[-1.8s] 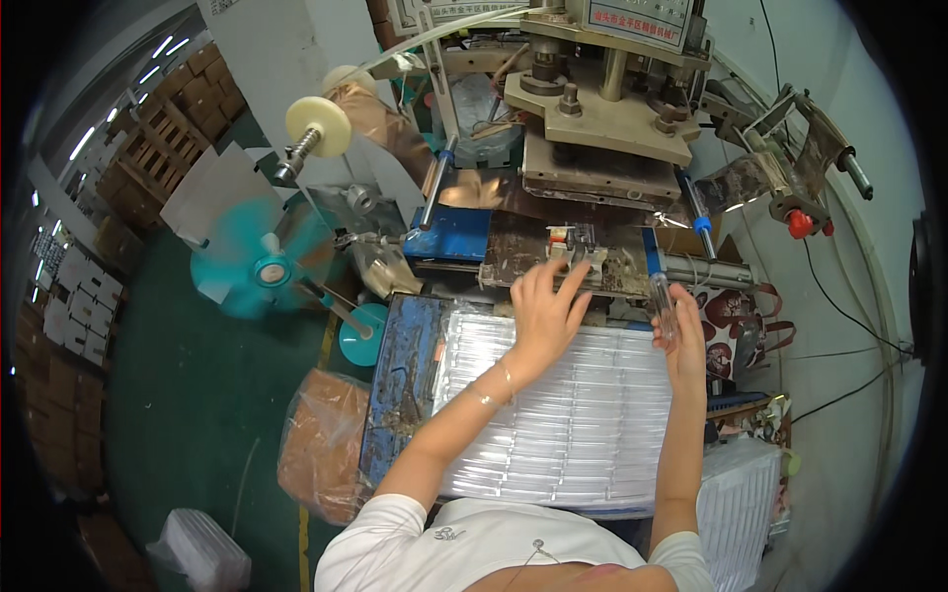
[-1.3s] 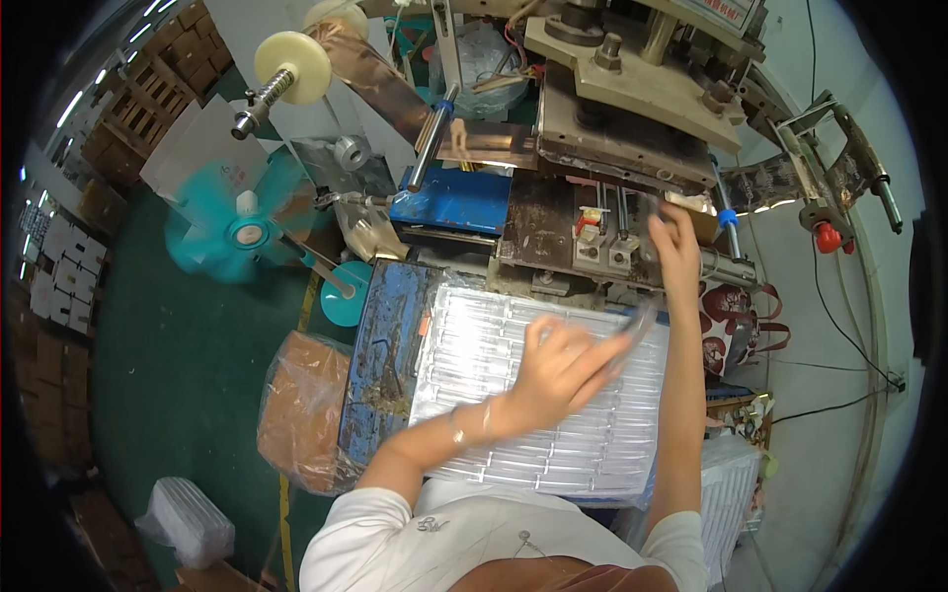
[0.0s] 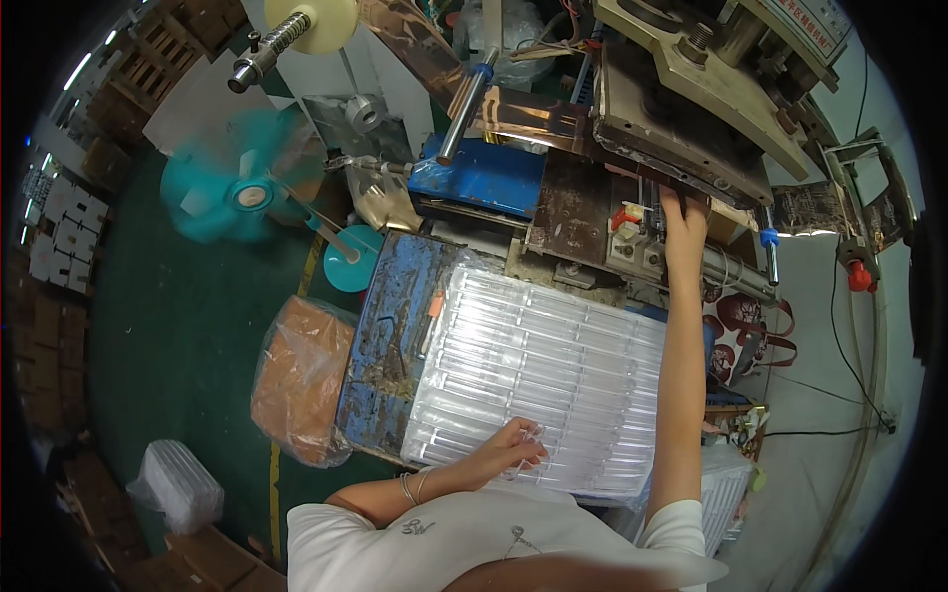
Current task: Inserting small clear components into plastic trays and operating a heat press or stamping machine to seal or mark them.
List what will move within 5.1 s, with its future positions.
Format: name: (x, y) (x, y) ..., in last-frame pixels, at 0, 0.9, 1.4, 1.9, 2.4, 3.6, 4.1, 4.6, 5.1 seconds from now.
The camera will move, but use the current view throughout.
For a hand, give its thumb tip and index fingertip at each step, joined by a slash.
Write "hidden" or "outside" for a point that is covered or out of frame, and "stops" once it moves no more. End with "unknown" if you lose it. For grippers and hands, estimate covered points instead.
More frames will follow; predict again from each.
clear plastic tube: (524, 450) (450, 409) hidden hidden hidden hidden hidden hidden hidden
clear plastic tube: (655, 204) hidden hidden hidden (659, 204) (522, 455) stops
clear plastic tube: hidden hidden (459, 443) (637, 346) (714, 299) (662, 204) stops
left hand: (538, 446)/(540, 433) (464, 421)/(465, 395) (445, 415)/(429, 376) (474, 382)/(458, 343) (670, 245)/(677, 220) (525, 435)/(539, 444) (530, 438)/(540, 450) (533, 442)/(544, 447) (531, 449)/(540, 444)
right hand: (668, 189)/(670, 188) (563, 399)/(566, 381) (466, 473)/(467, 456) (648, 350)/(637, 344) (729, 303)/(728, 283) (679, 185)/(677, 177) stops

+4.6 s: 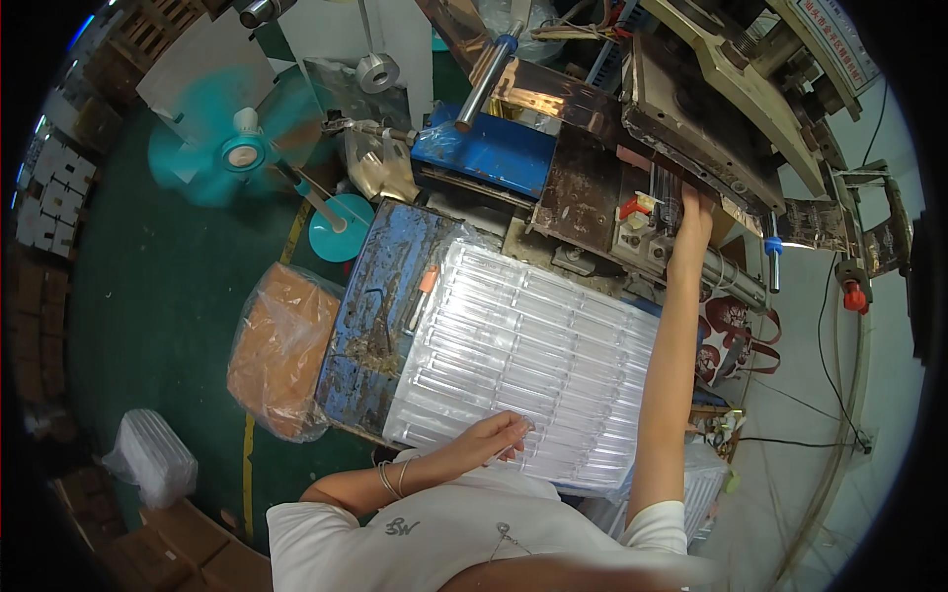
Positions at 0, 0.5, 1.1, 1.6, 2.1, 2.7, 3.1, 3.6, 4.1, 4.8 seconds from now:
clear plastic tube: (512, 441) (512, 440) (441, 406) hidden hidden hidden hidden hidden hidden hidden
clear plastic tube: hidden hidden hidden (467, 437) (459, 429) (415, 415) (415, 407) (411, 395) (446, 400) (503, 409)
left hand: (521, 427)/(531, 433) (519, 434)/(527, 429) (441, 422)/(449, 405) (410, 438)/(420, 424) (434, 426)/(444, 410) (402, 423)/(410, 405) (411, 415)/(408, 394) (404, 402)/(406, 382) (436, 410)/(439, 390) (488, 424)/(495, 400)
right hand: (693, 183)/(691, 173) (687, 186)/(687, 175) (660, 375)/(665, 360) (474, 438)/(477, 422) (475, 450)/(490, 421) (693, 413)/(687, 412) (651, 422)/(661, 425) (639, 427)/(651, 426) (644, 420)/(653, 420) (697, 406)/(698, 402)

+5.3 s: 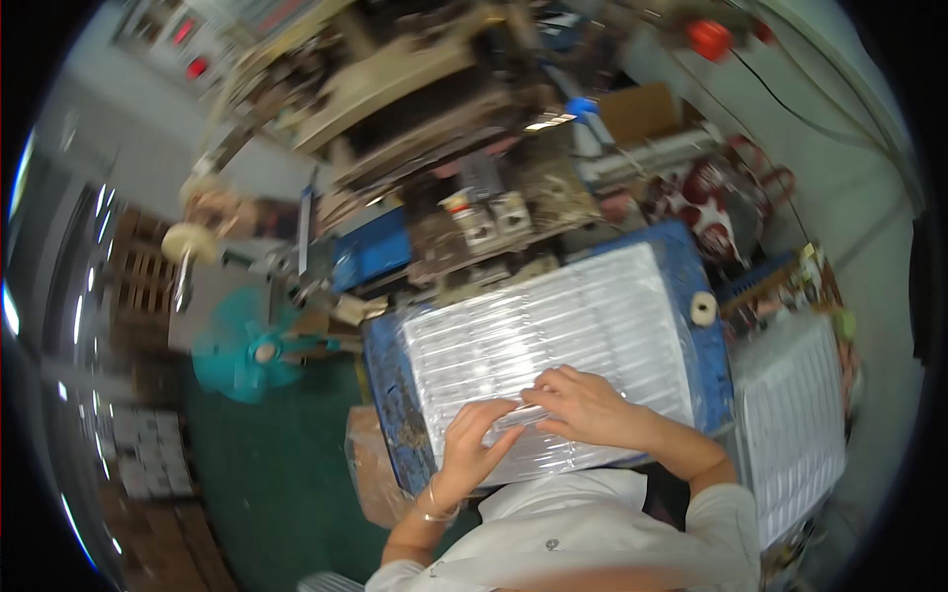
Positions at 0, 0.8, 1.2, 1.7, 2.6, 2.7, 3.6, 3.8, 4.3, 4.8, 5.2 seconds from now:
clear plastic tube: hidden (504, 204) (522, 440) (537, 443) (556, 452) (561, 454) (460, 464) (458, 466) hidden hidden hidden
clear plastic tube: (521, 413) (571, 183) (496, 167) (495, 167) (490, 168) (493, 167) hidden hidden hidden hidden (478, 171)
left hand: (515, 426)/(505, 402) (517, 254)/(513, 226) (538, 451)/(531, 427) (550, 455)/(546, 430) (565, 464)/(566, 445) (571, 463)/(581, 446) (461, 476)/(454, 457) (468, 481)/(472, 463) (467, 473)/(473, 459) (471, 299)/(443, 266) (511, 199)/(496, 175)
right hand: (543, 429)/(532, 400) (574, 168)/(573, 160) (481, 160)/(507, 160) (489, 152)/(498, 134) (482, 148)/(491, 135) (485, 149)/(493, 139) (545, 273)/(544, 260) (547, 294)/(548, 283) (564, 286)/(554, 270) (514, 304)/(511, 294) (610, 240)/(609, 229)

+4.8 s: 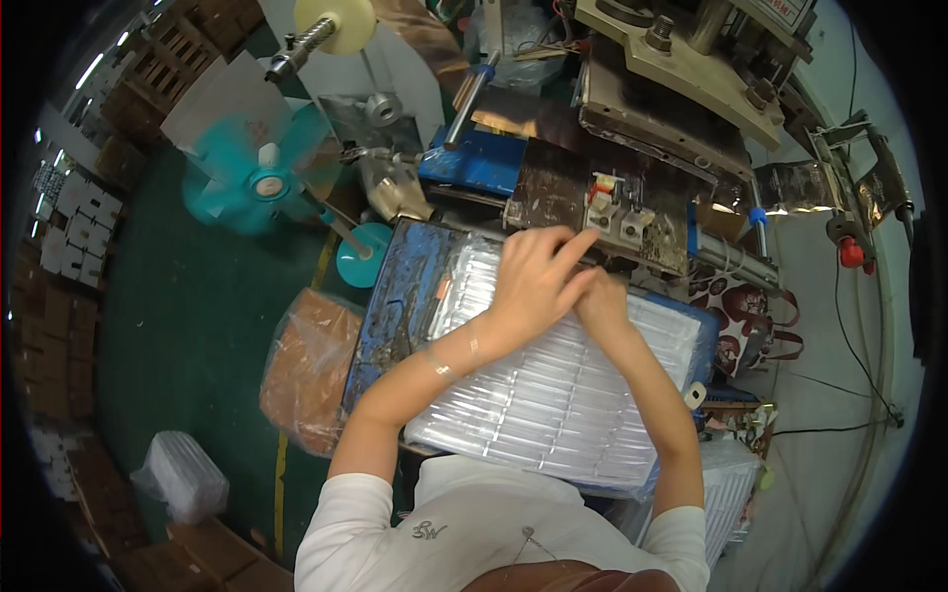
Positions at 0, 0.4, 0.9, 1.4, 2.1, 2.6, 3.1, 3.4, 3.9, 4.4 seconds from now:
clear plastic tube: hidden (655, 180) (535, 454) (545, 461) (531, 463) (430, 430) hidden hidden hidden hidden
clear plastic tube: hidden (686, 299) (651, 193) (642, 181) hidden hidden hidden (611, 186) (655, 181) (558, 425)
clear plastic tube: hidden hidden hidden hidden hidden hidden (547, 303) (635, 303) (712, 246) (653, 185)
left hand: (589, 278)/(593, 234) (662, 221)/(669, 196) (542, 445)/(548, 438) (547, 444)/(567, 452) (534, 466)/(550, 445) (432, 450)/(444, 433) (445, 427)/(440, 397) (540, 297)/(539, 260) (666, 220)/(666, 197) (572, 449)/(575, 427)
right hand: (574, 296)/(577, 286) (700, 306)/(698, 296) (655, 176)/(662, 180) (666, 167)/(672, 158) (703, 209)/(701, 202) (613, 301)/(614, 298) (565, 315)/(574, 299) (649, 309)/(641, 300) (725, 247)/(725, 230) (658, 179)/(664, 184)

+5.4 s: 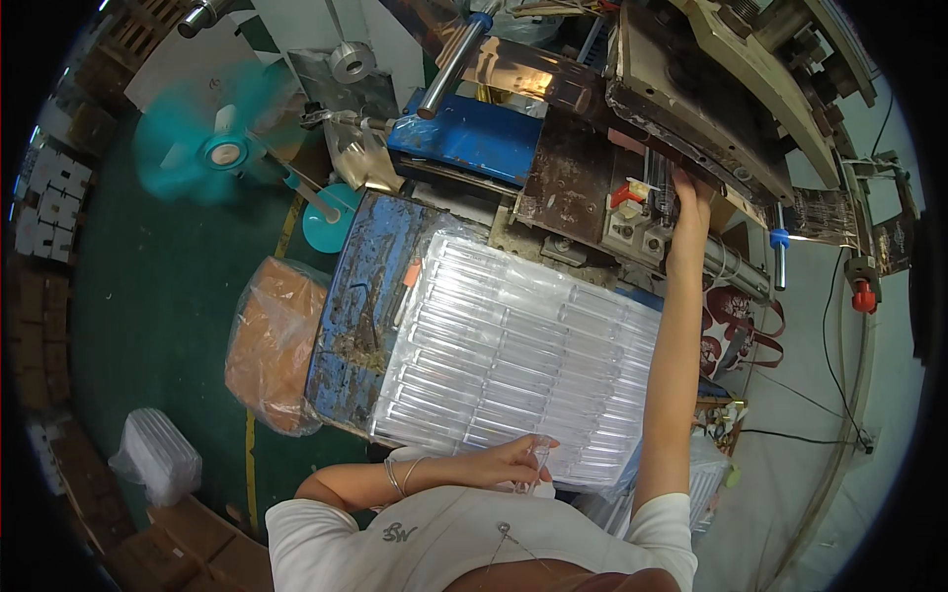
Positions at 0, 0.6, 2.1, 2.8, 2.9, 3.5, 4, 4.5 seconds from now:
clear plastic tube: (536, 466) (531, 448) (530, 276) hidden hidden hidden hidden hidden
clear plastic tube: (664, 189) (666, 186) hidden (684, 208) (684, 208) (679, 355) (539, 464) (536, 470)
clear plastic tube: hidden hidden (573, 296) (563, 334) (648, 319) (687, 219) (666, 179) (666, 180)
left hand: (538, 478)/(557, 446) (538, 460)/(548, 426) (527, 290)/(546, 277) (539, 272)/(544, 229) (588, 266)/(600, 224) (641, 386)/(669, 369) (547, 487)/(547, 461) (545, 491)/(544, 466)
right hand: (685, 171)/(682, 156) (685, 173)/(682, 157) (570, 317)/(582, 293) (586, 353)/(584, 340) (650, 335)/(642, 318) (699, 193)/(696, 189) (683, 166)/(695, 149) (687, 167)/(682, 154)

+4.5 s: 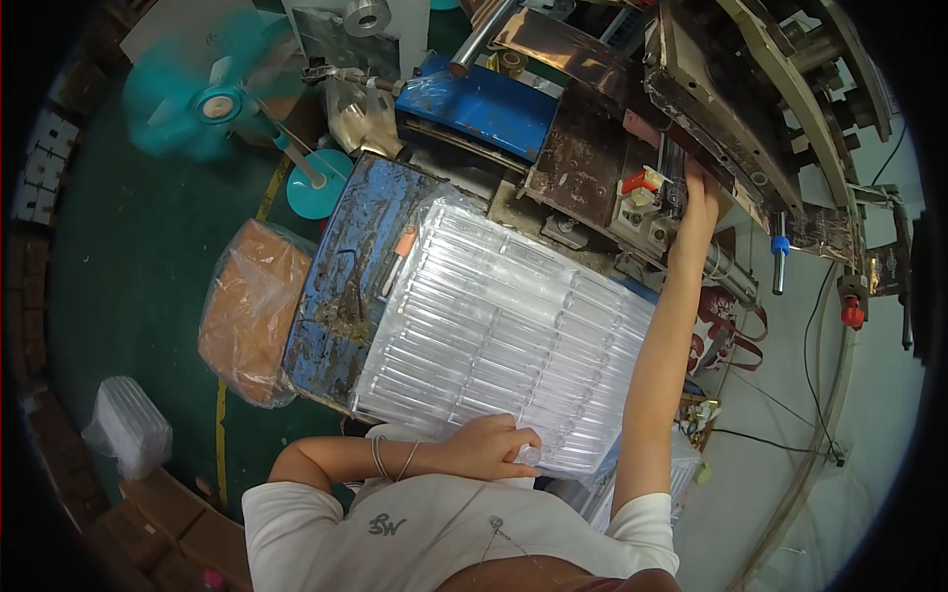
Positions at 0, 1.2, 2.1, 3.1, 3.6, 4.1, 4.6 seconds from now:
clear plastic tube: (526, 454) (510, 438) (519, 411) (528, 401) (524, 392) (554, 286) (508, 265)
left hand: (531, 476)/(530, 450) (528, 431)/(537, 422) (527, 414)/(532, 397) (522, 419)/(533, 387) (521, 412)/(525, 383) (541, 302)/(557, 276) (497, 289)/(520, 256)
right hand: (699, 165)/(694, 151) (700, 166)/(694, 152) (700, 167)/(695, 153) (699, 168)/(693, 157) (694, 164)/(691, 153) (680, 267)/(685, 255) (525, 338)/(534, 320)

